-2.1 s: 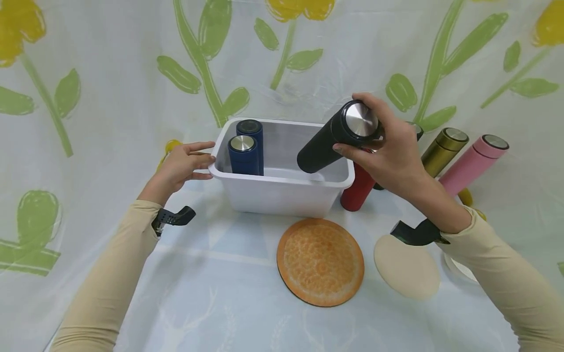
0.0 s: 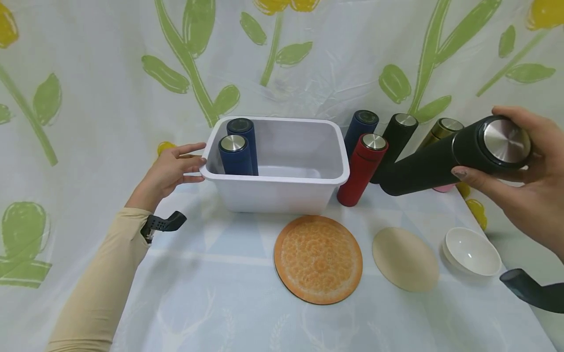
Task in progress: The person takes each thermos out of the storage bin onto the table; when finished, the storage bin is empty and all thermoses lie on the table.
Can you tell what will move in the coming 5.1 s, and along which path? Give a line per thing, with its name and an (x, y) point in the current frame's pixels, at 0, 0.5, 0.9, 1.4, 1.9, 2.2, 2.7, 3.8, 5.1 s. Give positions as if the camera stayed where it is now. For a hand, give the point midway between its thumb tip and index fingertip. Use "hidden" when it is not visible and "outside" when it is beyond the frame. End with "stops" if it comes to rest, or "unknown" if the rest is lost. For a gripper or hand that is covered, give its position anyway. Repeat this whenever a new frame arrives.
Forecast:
black thermos with silver top: (451, 158) (456, 156) (435, 159) (411, 169) (403, 177) stops
right hand: (474, 143) (477, 134) (448, 139) (419, 145) (410, 150) (411, 147) (414, 141) (394, 121) (308, 138)

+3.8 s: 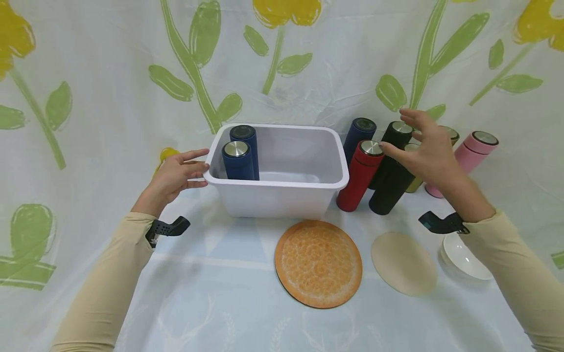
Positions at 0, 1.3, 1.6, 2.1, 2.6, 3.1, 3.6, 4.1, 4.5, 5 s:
blue thermos with silver top: (239, 163) (239, 163) (239, 163) (239, 163) (239, 163) (239, 163) (233, 164) (234, 164) (245, 164) (269, 161)
right hand: (390, 127) (308, 144) (294, 149) (272, 153) (248, 156) (234, 152) (223, 155) (224, 159) (236, 158) (260, 152)

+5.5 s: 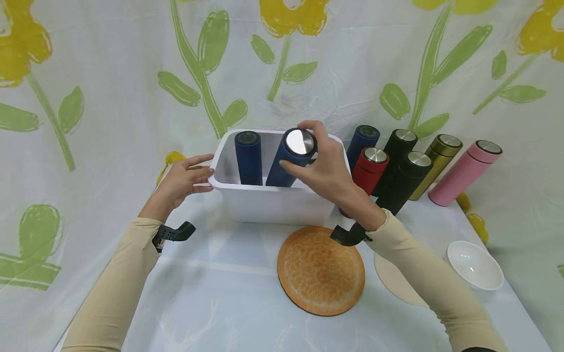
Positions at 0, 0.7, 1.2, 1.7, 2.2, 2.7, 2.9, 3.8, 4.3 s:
blue thermos with silver top: (290, 159) (322, 149) (366, 150) (403, 158) (431, 168) (463, 183) (473, 187) (479, 191) (462, 196)
right hand: (289, 146) (336, 138) (387, 142) (433, 153) (465, 166) (496, 182) (502, 184) (508, 177) (485, 179)

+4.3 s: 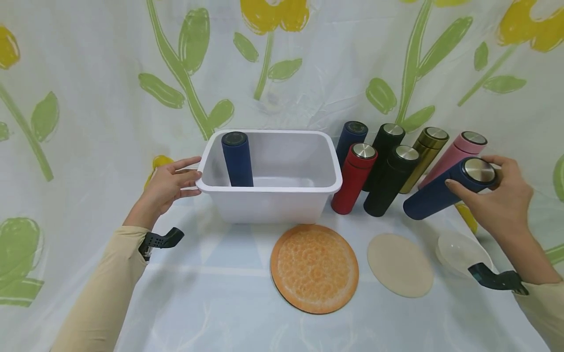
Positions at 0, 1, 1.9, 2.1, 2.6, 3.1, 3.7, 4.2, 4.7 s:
blue thermos with silver top: (447, 190) (432, 186) (426, 185) stops
right hand: (470, 171) (448, 160) (451, 150) (447, 150) (425, 152) (380, 151) (333, 148) (301, 143) (269, 140)

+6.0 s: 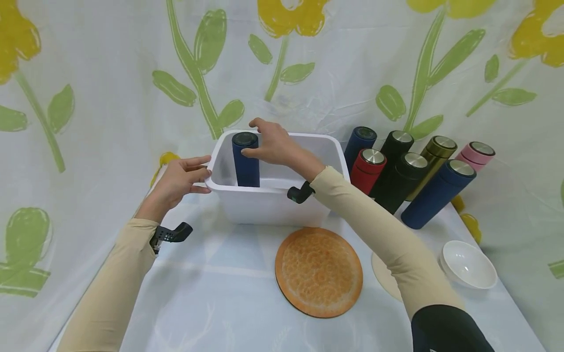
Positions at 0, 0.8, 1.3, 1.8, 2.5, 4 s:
blue thermos with black top: (247, 161) (246, 161) (249, 164) (252, 167) (274, 162) (358, 163)
right hand: (243, 138) (235, 146) (240, 154) (244, 161) (276, 153) (393, 161)

